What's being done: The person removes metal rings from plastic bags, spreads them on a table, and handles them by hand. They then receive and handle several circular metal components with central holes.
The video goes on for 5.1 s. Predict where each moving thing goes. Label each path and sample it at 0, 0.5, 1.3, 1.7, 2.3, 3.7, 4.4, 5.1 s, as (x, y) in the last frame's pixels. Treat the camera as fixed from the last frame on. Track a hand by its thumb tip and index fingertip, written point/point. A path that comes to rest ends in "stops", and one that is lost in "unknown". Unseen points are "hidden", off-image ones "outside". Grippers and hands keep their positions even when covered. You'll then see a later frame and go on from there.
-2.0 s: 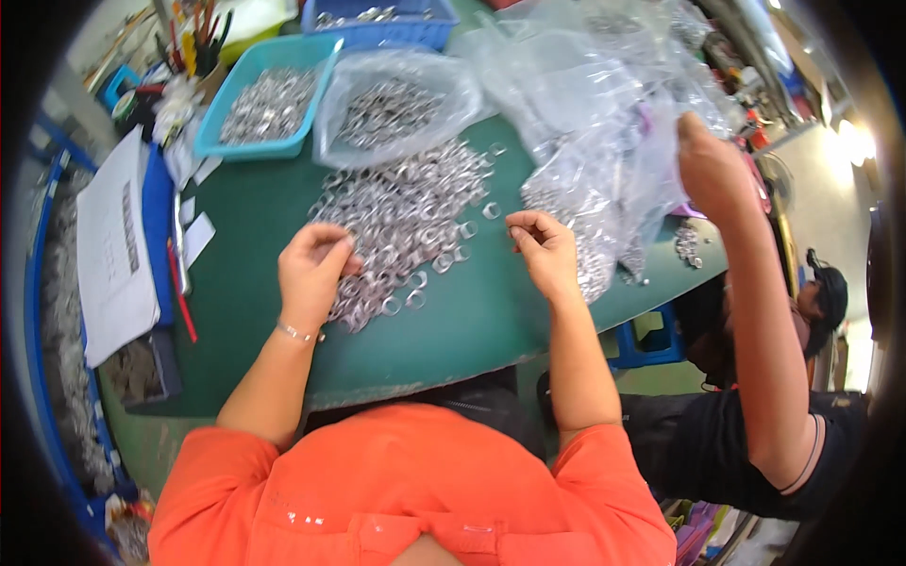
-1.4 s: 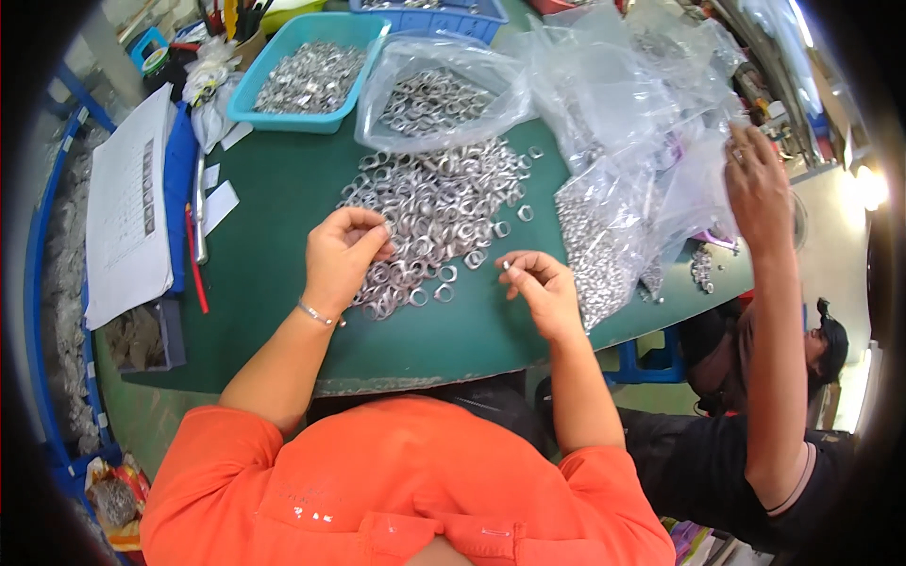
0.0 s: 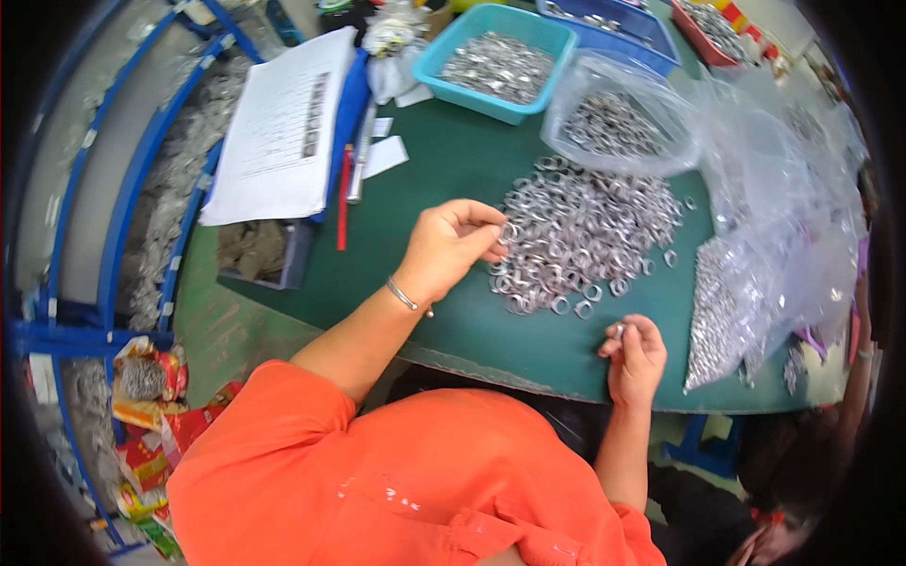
thin silver ring: (507, 231) (332, 256) (339, 247) stops
thin silver ring: (619, 330) (599, 326) (580, 259) (545, 148) hidden hidden hidden hidden
left hand: (498, 226)/(502, 220) (319, 253)/(320, 245) (356, 254)/(343, 243) (344, 270)/(332, 244) (353, 250)/(341, 227) (538, 281)/(567, 277) (540, 262)/(575, 255) (535, 269)/(579, 251)
right hand: (630, 325)/(626, 318) (603, 331)/(600, 326) (582, 267)/(583, 261) (553, 135)/(542, 124) (556, 331)/(549, 314) (555, 324)/(593, 303) (559, 313)/(588, 298) (568, 325)/(585, 315)

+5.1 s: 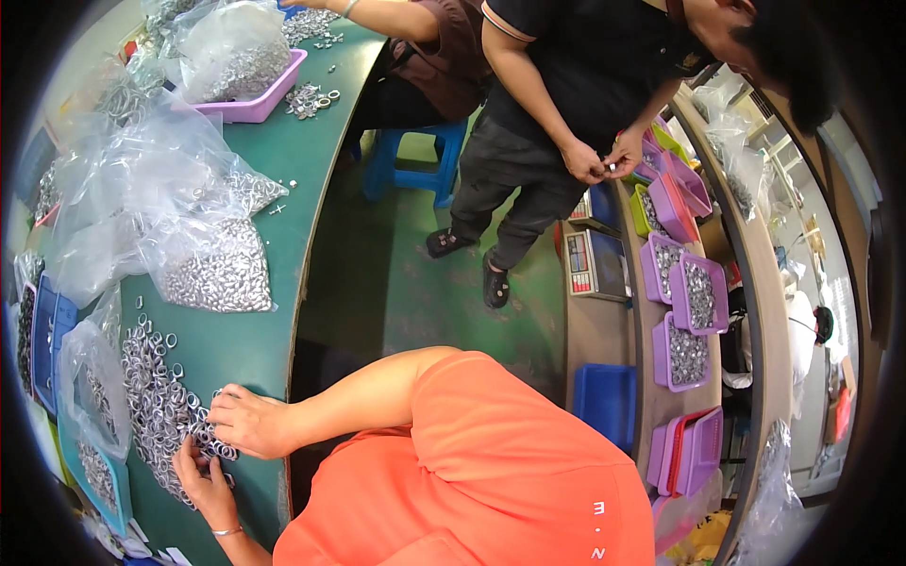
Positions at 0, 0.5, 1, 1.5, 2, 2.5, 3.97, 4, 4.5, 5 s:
left hand: (213, 465)/(187, 435) (214, 461)/(189, 436) (212, 460)/(187, 435) (234, 448)/(206, 431) (239, 448)/(217, 436) (227, 457)/(205, 441) (254, 463)/(224, 444) (256, 463)/(227, 443) (228, 466)/(213, 449) (237, 467)/(225, 449)
right hand: (239, 447)/(225, 435) (451, 240)/(448, 234) (556, 261)/(550, 260) (538, 190)/(526, 194) (496, 184)/(478, 191) (526, 187)/(491, 179) (221, 425)/(257, 456) (220, 425)/(258, 456) (242, 454)/(225, 431) (243, 454)/(230, 443)

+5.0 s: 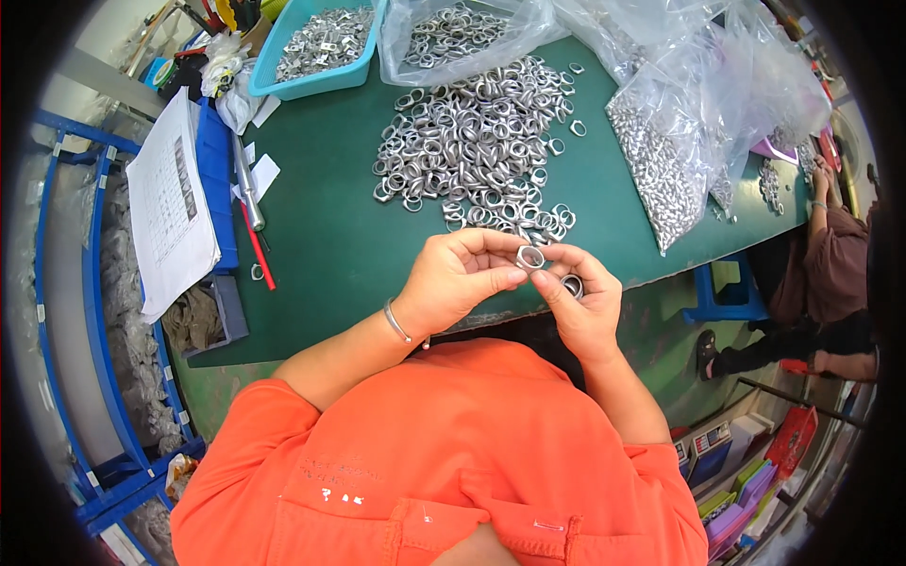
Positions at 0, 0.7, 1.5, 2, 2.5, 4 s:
wide silver signet ring: (529, 258) (525, 267) (525, 271) (522, 272) (516, 259) (523, 278)
wide silver signet ring: (571, 286) (562, 299) (561, 300) (558, 300) (556, 278) (545, 299)
left hand: (519, 271)/(525, 244) (515, 276)/(523, 253) (511, 270)/(521, 251) (509, 271)/(519, 253) (504, 266)/(512, 239) (509, 282)/(512, 261)
right hand: (535, 273)/(540, 253) (526, 282)/(533, 268) (528, 285)/(541, 260) (527, 286)/(538, 262) (540, 286)/(545, 250) (525, 295)/(537, 277)

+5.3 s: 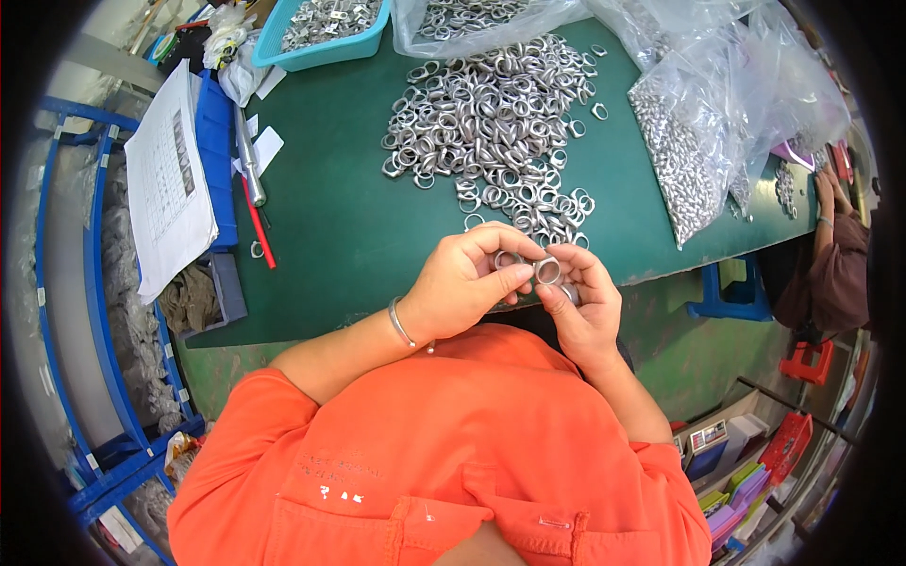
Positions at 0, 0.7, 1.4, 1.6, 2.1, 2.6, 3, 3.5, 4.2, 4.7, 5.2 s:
wide silver signet ring: (548, 270) (544, 272) (541, 276) (537, 276) (505, 300) (507, 299) (509, 301) (504, 293) (501, 296) hidden hidden
wide silver signet ring: (569, 294) (571, 296) (558, 282) (557, 269) (547, 271) (546, 275) (541, 276) stops
left hand: (527, 270)/(538, 256) (527, 270)/(533, 259) (523, 285)/(537, 257) (524, 284)/(539, 259) (521, 261)/(525, 262) (527, 269)/(530, 273) (528, 265)/(535, 275) (523, 261)/(528, 271) (524, 263)/(528, 274) (523, 264)/(528, 269) (521, 260)/(527, 263)
right hand: (541, 287)/(550, 248) (536, 289)/(548, 272) (542, 291)/(556, 247) (551, 282)/(564, 247) (541, 287)/(566, 246) (541, 291)/(581, 245) (536, 291)/(580, 245) (532, 292)/(577, 244) (538, 292)/(587, 245) (538, 297)/(554, 254) (554, 283)/(543, 256)

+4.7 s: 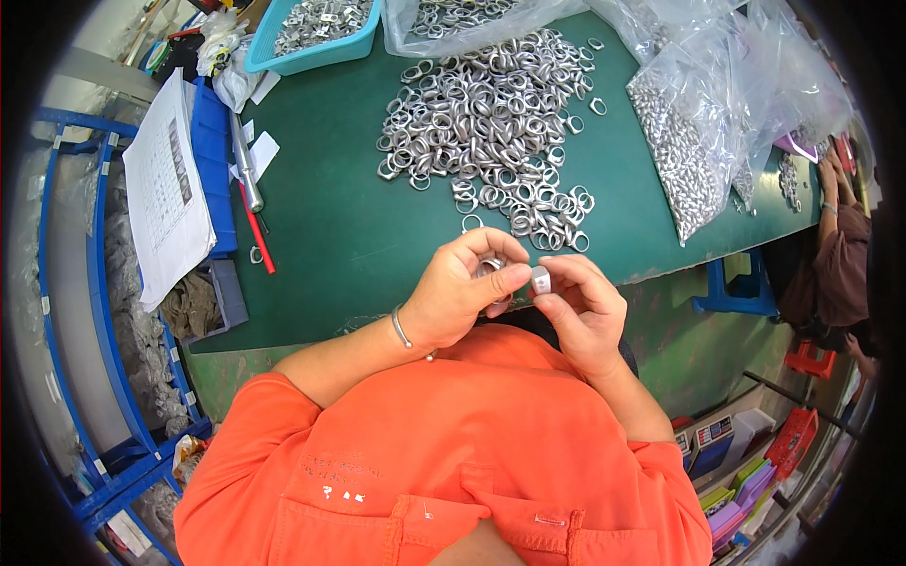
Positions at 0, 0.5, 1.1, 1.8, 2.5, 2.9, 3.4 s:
wide silver signet ring: (541, 280) (539, 280) (537, 281) (439, 144) (404, 29) hidden hidden
left hand: (522, 266)/(527, 270) (520, 261)/(526, 264) (521, 260)/(527, 266) (432, 125)/(426, 114) (391, 10)/(406, 6) outside outside
right hand: (538, 298)/(554, 254) (554, 284)/(543, 257) (549, 287)/(544, 259) (607, 212)/(607, 205) (606, 216)/(607, 210) (614, 224)/(616, 216) (603, 217)/(605, 214)

